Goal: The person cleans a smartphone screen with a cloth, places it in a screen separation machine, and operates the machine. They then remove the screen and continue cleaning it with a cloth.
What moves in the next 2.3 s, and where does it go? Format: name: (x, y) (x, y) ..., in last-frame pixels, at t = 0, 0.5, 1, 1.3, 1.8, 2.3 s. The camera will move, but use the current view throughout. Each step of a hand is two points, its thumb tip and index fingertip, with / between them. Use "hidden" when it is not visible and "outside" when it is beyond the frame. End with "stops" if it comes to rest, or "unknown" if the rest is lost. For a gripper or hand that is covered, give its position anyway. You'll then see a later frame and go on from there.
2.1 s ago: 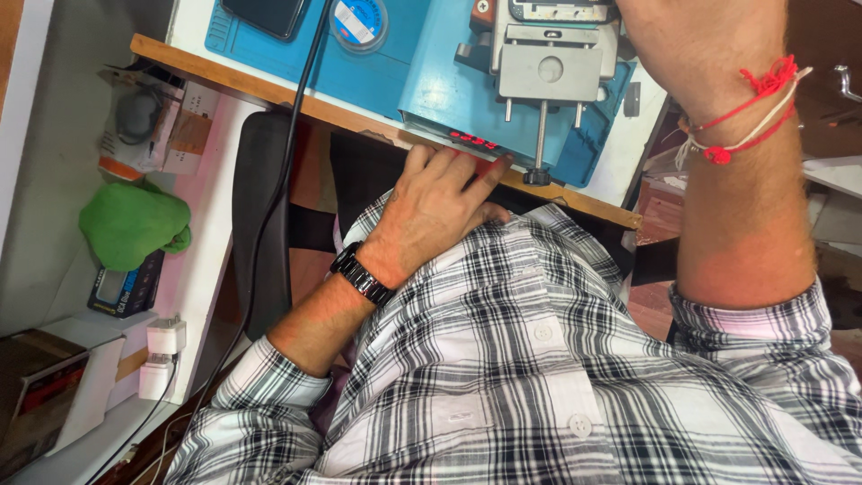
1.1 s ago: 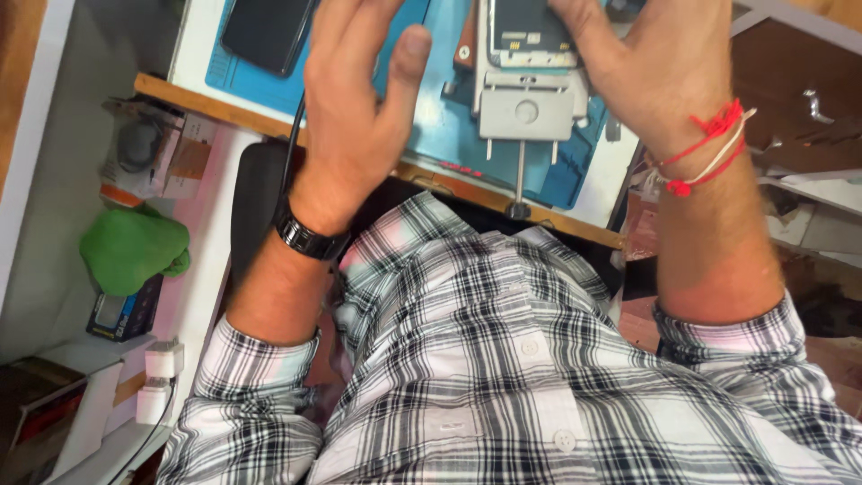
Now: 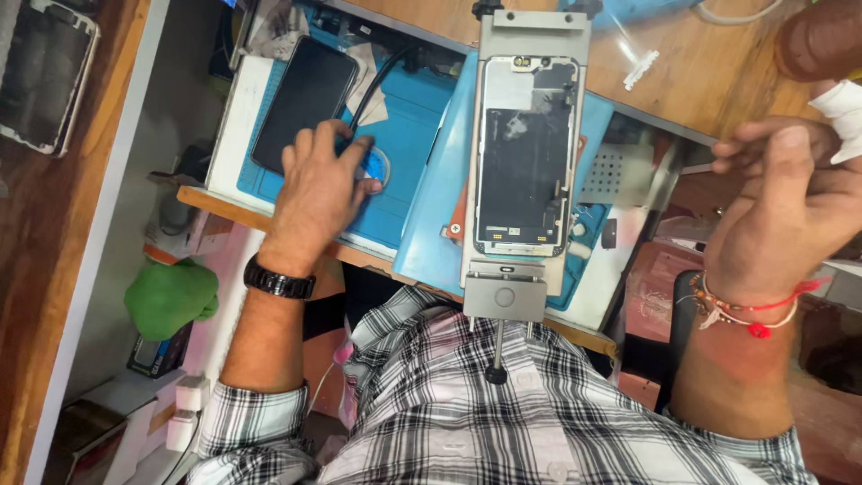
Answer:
blue wire spool with clear rim: (368, 168) (321, 169) (290, 207) (296, 203) (517, 224) (516, 256)
small white cloth: (840, 116) (856, 90) (798, 29) outside (630, 100) (758, 335)
left hand: (375, 185)/(367, 139) (322, 154)/(321, 145) (288, 183)/(292, 174) (298, 181)/(298, 170) (532, 234)/(543, 200) (574, 311)/(615, 208)
right hand: (782, 148)/(802, 118) (755, 130)/(802, 91) outside (647, 12)/outside (591, 258)/(565, 143) (813, 332)/(742, 353)

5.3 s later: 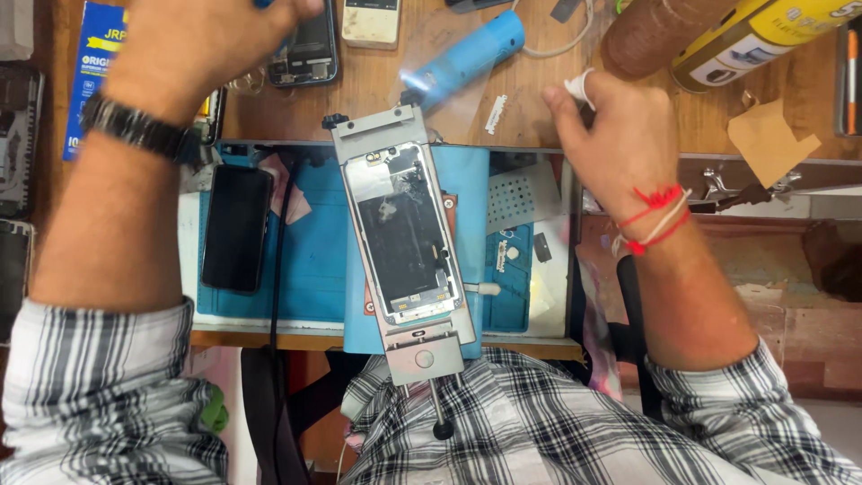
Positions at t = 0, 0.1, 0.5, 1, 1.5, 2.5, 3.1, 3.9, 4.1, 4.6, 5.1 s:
blue wire spool with clear rim: hidden hidden (224, 99) (225, 127) (230, 131) (232, 145) (231, 157) (227, 176) (219, 176) (229, 179) (235, 171)
small white cloth: (579, 89) (572, 107) (567, 121) (562, 132) (564, 144) (566, 159) (556, 173) (541, 196) (528, 202) (529, 215) (530, 226)
left hand: (295, 11)/outside (288, 32)/(255, 14) (273, 72)/(216, 77) (268, 102)/(210, 113) (275, 105)/(221, 113) (277, 119)/(222, 133) (277, 128)/(222, 147) (266, 147)/(222, 166) (256, 145)/(218, 169) (251, 153)/(235, 177) (269, 145)/(237, 171)
right hand: (552, 92)/(584, 117) (542, 109)/(576, 136) (532, 124)/(553, 133) (528, 137)/(545, 140) (530, 152)/(545, 153) (532, 169)/(547, 165) (527, 185)/(539, 181) (514, 210)/(531, 202) (505, 220)/(524, 209) (508, 234)/(520, 221) (506, 242)/(519, 227)

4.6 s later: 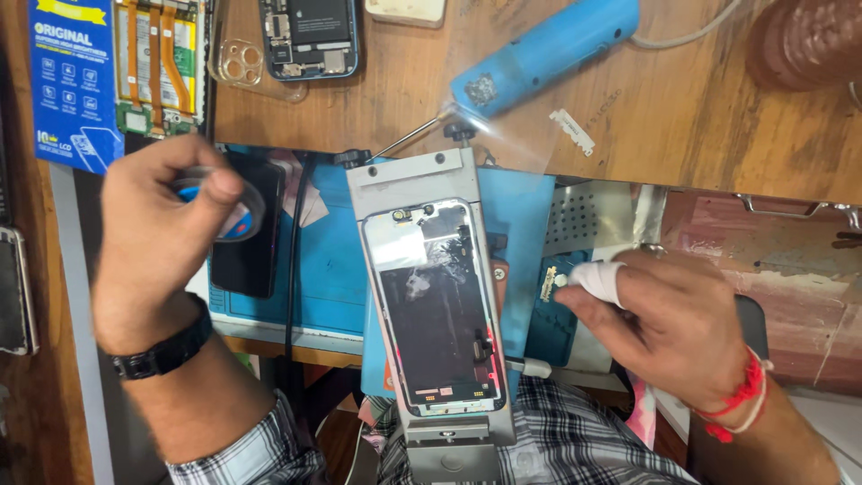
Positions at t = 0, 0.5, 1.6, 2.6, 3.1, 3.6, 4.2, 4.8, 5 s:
blue wire spool with clear rim: (221, 206) (229, 189) (207, 201) (223, 193) (213, 195) (230, 195) (231, 199) (185, 213) (203, 200)
small white cloth: (597, 282) (595, 297) (581, 296) (570, 301) (565, 300) (564, 318) (561, 319) (538, 264) (539, 285)
left hand: (244, 182)/(231, 191) (269, 161)/(233, 181) (247, 162)/(217, 188) (266, 155)/(237, 176) (253, 155)/(224, 180) (272, 156)/(243, 175) (267, 163)/(245, 184) (214, 172)/(202, 199) (233, 162)/(218, 185)
right hand: (565, 301)/(583, 286) (561, 311)/(580, 295) (557, 315)/(570, 291) (550, 323)/(559, 294) (546, 323)/(553, 293) (544, 343)/(549, 312) (540, 343)/(549, 316) (518, 292)/(526, 267) (521, 312)/(529, 287)

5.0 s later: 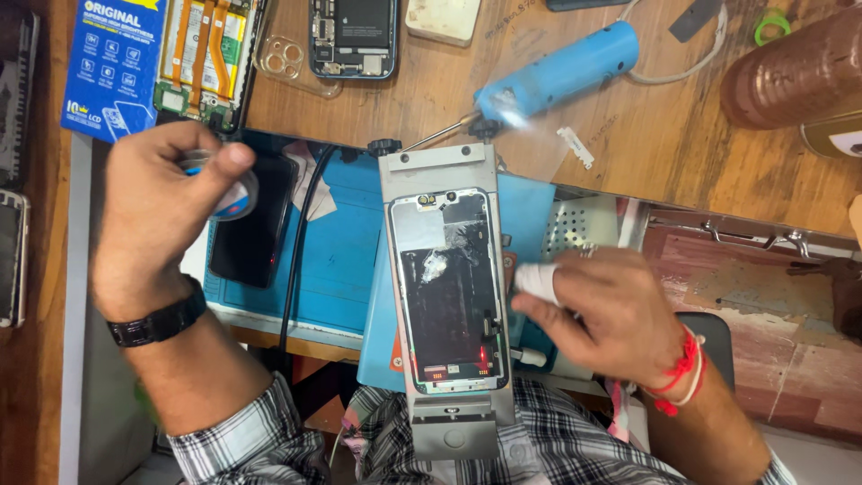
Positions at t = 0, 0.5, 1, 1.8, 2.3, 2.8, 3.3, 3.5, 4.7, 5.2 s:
blue wire spool with clear rim: (217, 186) (251, 178) (257, 173) (253, 175) (205, 194) (246, 185) (227, 190) (255, 181) (234, 186) (207, 194)
small white cloth: (536, 282) (547, 325) (552, 330) (547, 320) (533, 271) (543, 320) (539, 286) (545, 332) (544, 288) (532, 262)
left hand: (253, 151)/(231, 174) (287, 145)/(264, 166) (296, 145)/(269, 163) (288, 145)/(262, 165) (235, 158)/(219, 182) (277, 153)/(257, 177) (258, 153)/(237, 179) (287, 152)/(268, 169) (264, 148)/(244, 168) (234, 157)/(219, 179)
right hand: (518, 306)/(527, 284) (532, 353)/(543, 329) (536, 350)/(548, 333) (535, 346)/(543, 325) (519, 305)/(529, 277) (530, 345)/(538, 322) (526, 317)/(535, 296) (533, 357)/(539, 335) (532, 319)/(534, 298) (516, 292)/(518, 273)

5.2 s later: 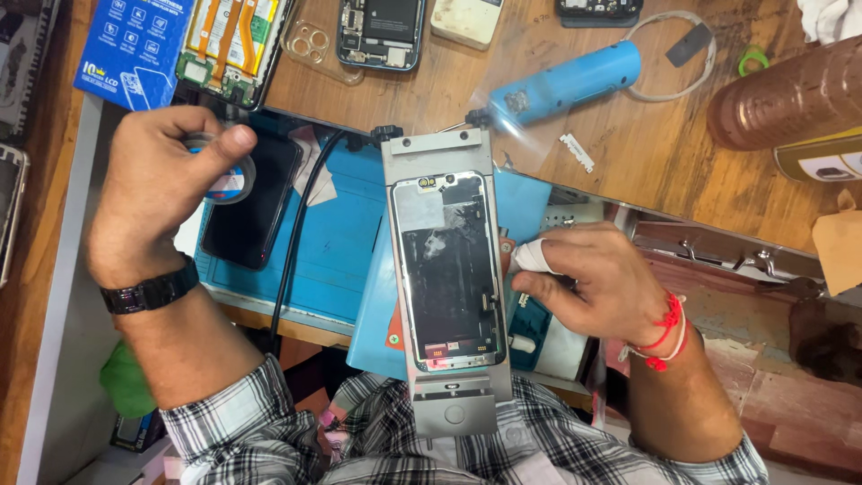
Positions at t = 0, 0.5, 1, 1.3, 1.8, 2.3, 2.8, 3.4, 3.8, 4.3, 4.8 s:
blue wire spool with clear rim: (220, 170) (226, 165) (223, 165) (232, 169) (249, 174) (219, 176) (260, 166) (276, 171) (243, 178) (284, 175) (240, 180)
small white cloth: (533, 256) (530, 255) (541, 252) (544, 264) (539, 284) (531, 256) (546, 307) (543, 322) (534, 282) (554, 319) (532, 276)
left hand: (252, 136)/(232, 157) (254, 129)/(240, 150) (255, 129)/(236, 151) (261, 137)/(243, 154) (283, 142)/(262, 162) (247, 142)/(229, 163) (301, 138)/(275, 153) (311, 139)/(288, 158) (274, 142)/(253, 167) (317, 144)/(296, 163) (270, 145)/(246, 167)
right hand: (517, 284)/(519, 266) (513, 281)/(512, 261) (524, 276)/(525, 254) (523, 294)/(526, 265) (519, 315)/(520, 282) (513, 298)/(518, 264) (526, 348)/(532, 310) (525, 368)/(536, 335) (517, 330)/(526, 289) (537, 363)/(542, 327) (517, 327)/(528, 291)

